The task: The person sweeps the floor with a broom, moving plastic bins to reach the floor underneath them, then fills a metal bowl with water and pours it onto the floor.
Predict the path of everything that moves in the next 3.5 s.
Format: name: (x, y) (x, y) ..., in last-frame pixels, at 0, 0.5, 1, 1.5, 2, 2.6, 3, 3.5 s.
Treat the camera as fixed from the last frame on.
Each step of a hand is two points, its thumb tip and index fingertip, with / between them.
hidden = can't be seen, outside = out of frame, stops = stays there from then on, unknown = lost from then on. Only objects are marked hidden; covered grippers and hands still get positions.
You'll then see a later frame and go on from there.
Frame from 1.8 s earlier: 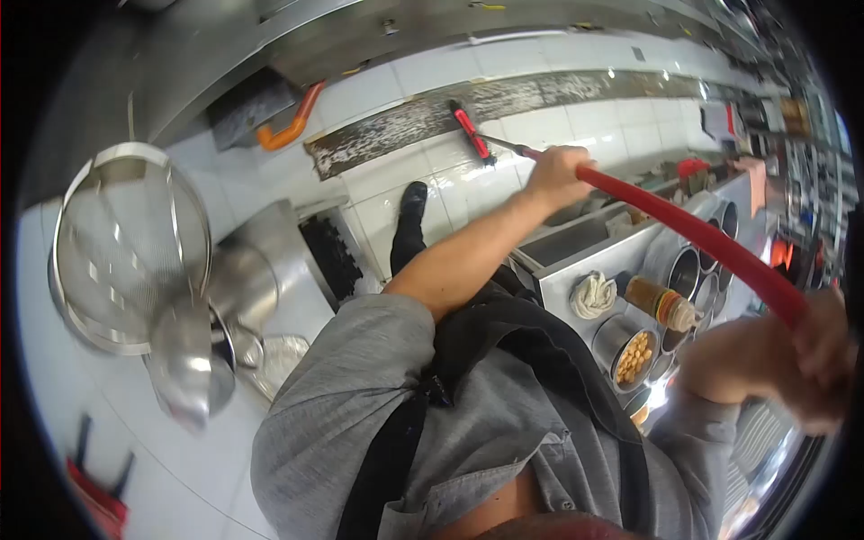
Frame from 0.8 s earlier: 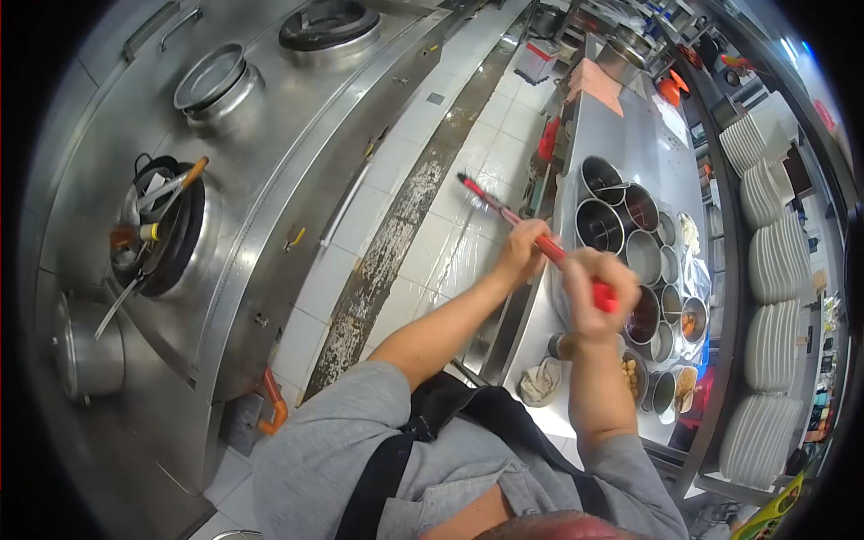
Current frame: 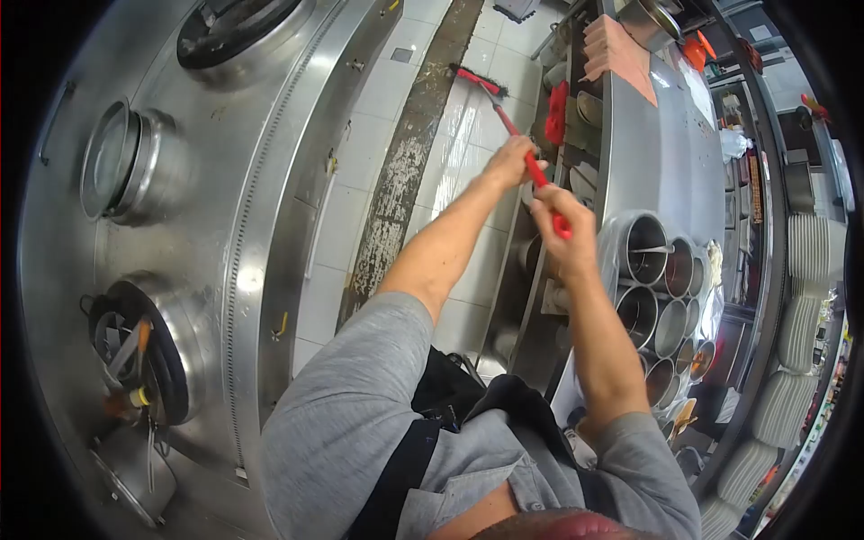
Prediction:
red long-handled broom: (525, 155) (652, 158) (595, 16) outside outside outside outside outside
left hand: (541, 163)/(533, 152) (634, 189)/(624, 180) (593, 47)/(590, 36) outside outside outside outside outside
right hand: (543, 206)/(545, 204) (792, 200)/(779, 210) (648, 18)/(642, 24) outside outside outside outside unknown

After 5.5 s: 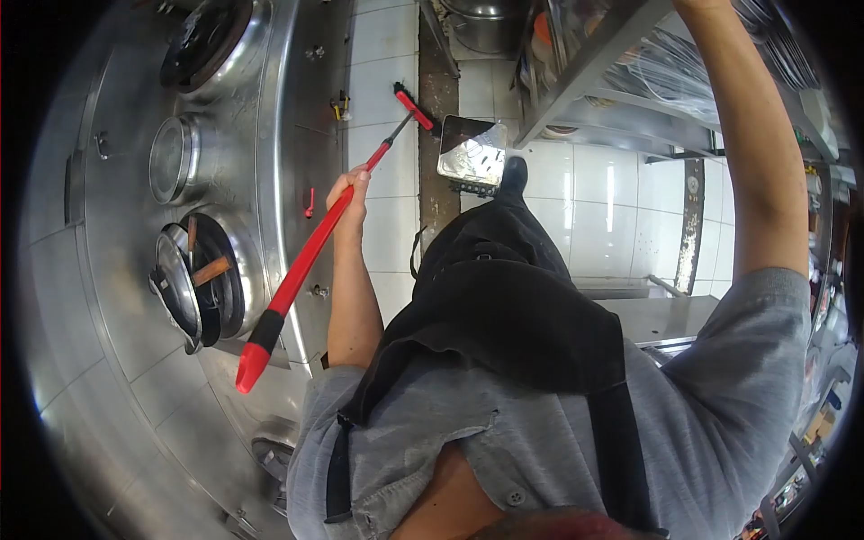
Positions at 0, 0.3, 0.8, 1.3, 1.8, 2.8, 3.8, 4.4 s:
red long-handled broom: hidden (340, 192) (319, 200) (294, 142) (653, 215) (503, 192) (288, 13) (215, 2)
steel swivel faucet: (108, 148) (108, 148) (108, 148) (108, 148) (108, 148) hidden hidden (84, 138)

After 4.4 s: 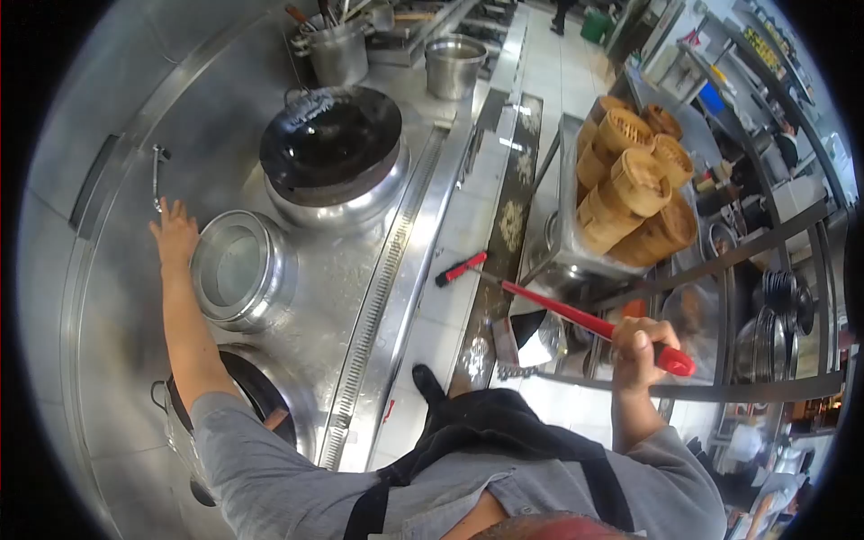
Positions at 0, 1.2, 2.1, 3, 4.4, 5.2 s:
red long-handled broom: (560, 309) (579, 249) (554, 154) (572, 193) (558, 384) (494, 379)
steel swivel faucet: (157, 178) (144, 190) stops
left hand: (185, 224)/(177, 208) (560, 240)/(549, 241) (558, 166)/(553, 167) (578, 216)/(570, 214) (553, 366)/(542, 367) (497, 359)/(488, 358)
right hand: (643, 336)/(642, 345) (636, 296)/(648, 297) (584, 157)/(582, 160) (649, 199)/(641, 212) (639, 452)/(634, 457) (572, 475)/(568, 473)

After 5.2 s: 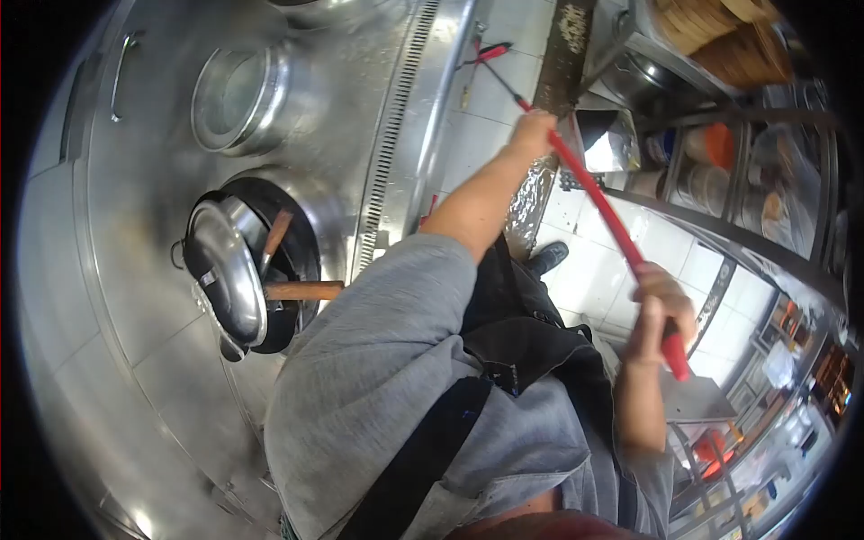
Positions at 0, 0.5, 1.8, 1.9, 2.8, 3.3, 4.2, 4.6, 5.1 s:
red long-handled broom: (564, 151) (641, 273) (669, 375) (665, 389) (717, 407) (733, 419) (781, 394) (783, 401) (763, 409)
left hand: (565, 141)/(554, 138) (624, 246)/(610, 243) (644, 343)/(636, 339) (633, 348)/(629, 343) (703, 396)/(708, 388) (719, 408)/(720, 399) (757, 385)/(761, 378) (764, 388)/(766, 383) (738, 398)/(740, 396)
right hand: (676, 313)/(669, 309) (745, 467)/(736, 467) outside (701, 531)/(690, 535) (717, 430)/(715, 434) (738, 448)/(734, 454) (792, 448)/(785, 450) (787, 457)/(782, 460) (779, 449)/(775, 450)

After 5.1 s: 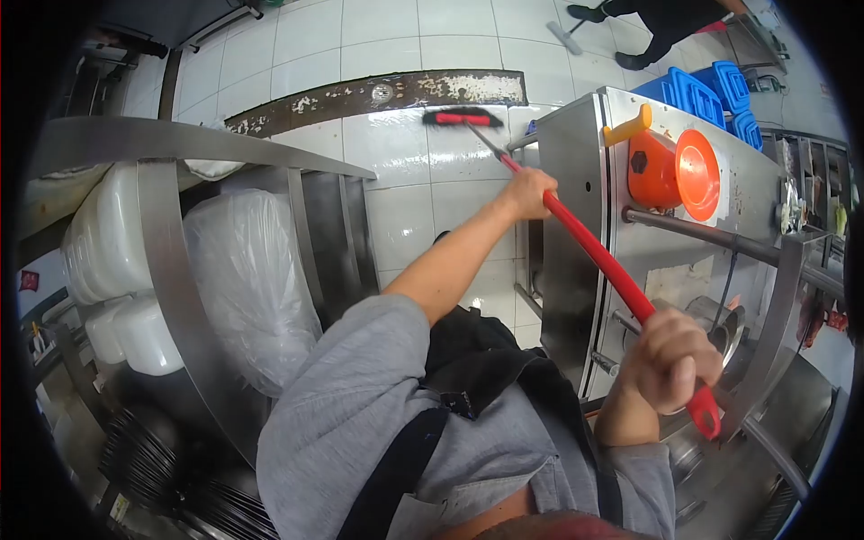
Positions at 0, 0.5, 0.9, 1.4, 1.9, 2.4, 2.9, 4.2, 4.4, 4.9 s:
red long-handled broom: (560, 212) (566, 264) (585, 196) (688, 93) outside outside outside outside outside (614, 13)
left hand: (552, 201)/(547, 200) (563, 242)/(550, 243) (557, 168)/(539, 172) (625, 94)/(608, 100) (656, 16)/(642, 11) (635, 31)/(626, 26) (597, 10)/(582, 7) outside (605, 25)/(591, 23) (587, 54)/(567, 51)
right hand: (686, 367)/(679, 368) (702, 470)/(698, 458) (752, 364)/(742, 366) unknown

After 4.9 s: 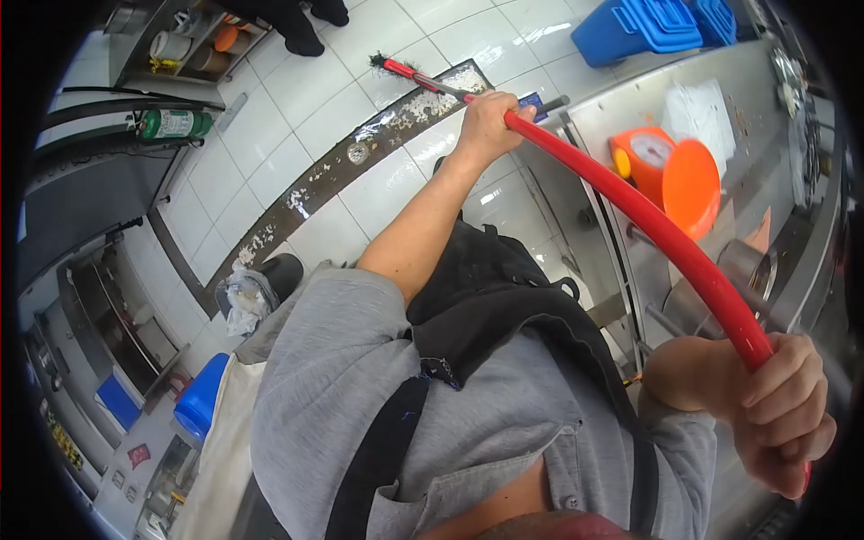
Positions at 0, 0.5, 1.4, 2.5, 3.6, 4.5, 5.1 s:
red long-handled broom: (547, 140) (633, 409) (657, 510) (685, 437) (753, 379) (798, 319) (812, 265)
left hand: (532, 113)/(509, 120) (587, 340)/(585, 331) (601, 328)/(602, 314) (664, 403)/(663, 398) (731, 351)/(729, 346) (778, 305)/(776, 299) (790, 250)/(788, 247)
right hand: (780, 492)/(777, 439) (667, 519)/(669, 509) (670, 514)/(667, 517) (699, 492)/(695, 491) (772, 424)/(770, 427) (815, 362)/(814, 362) (835, 292)/(834, 295)

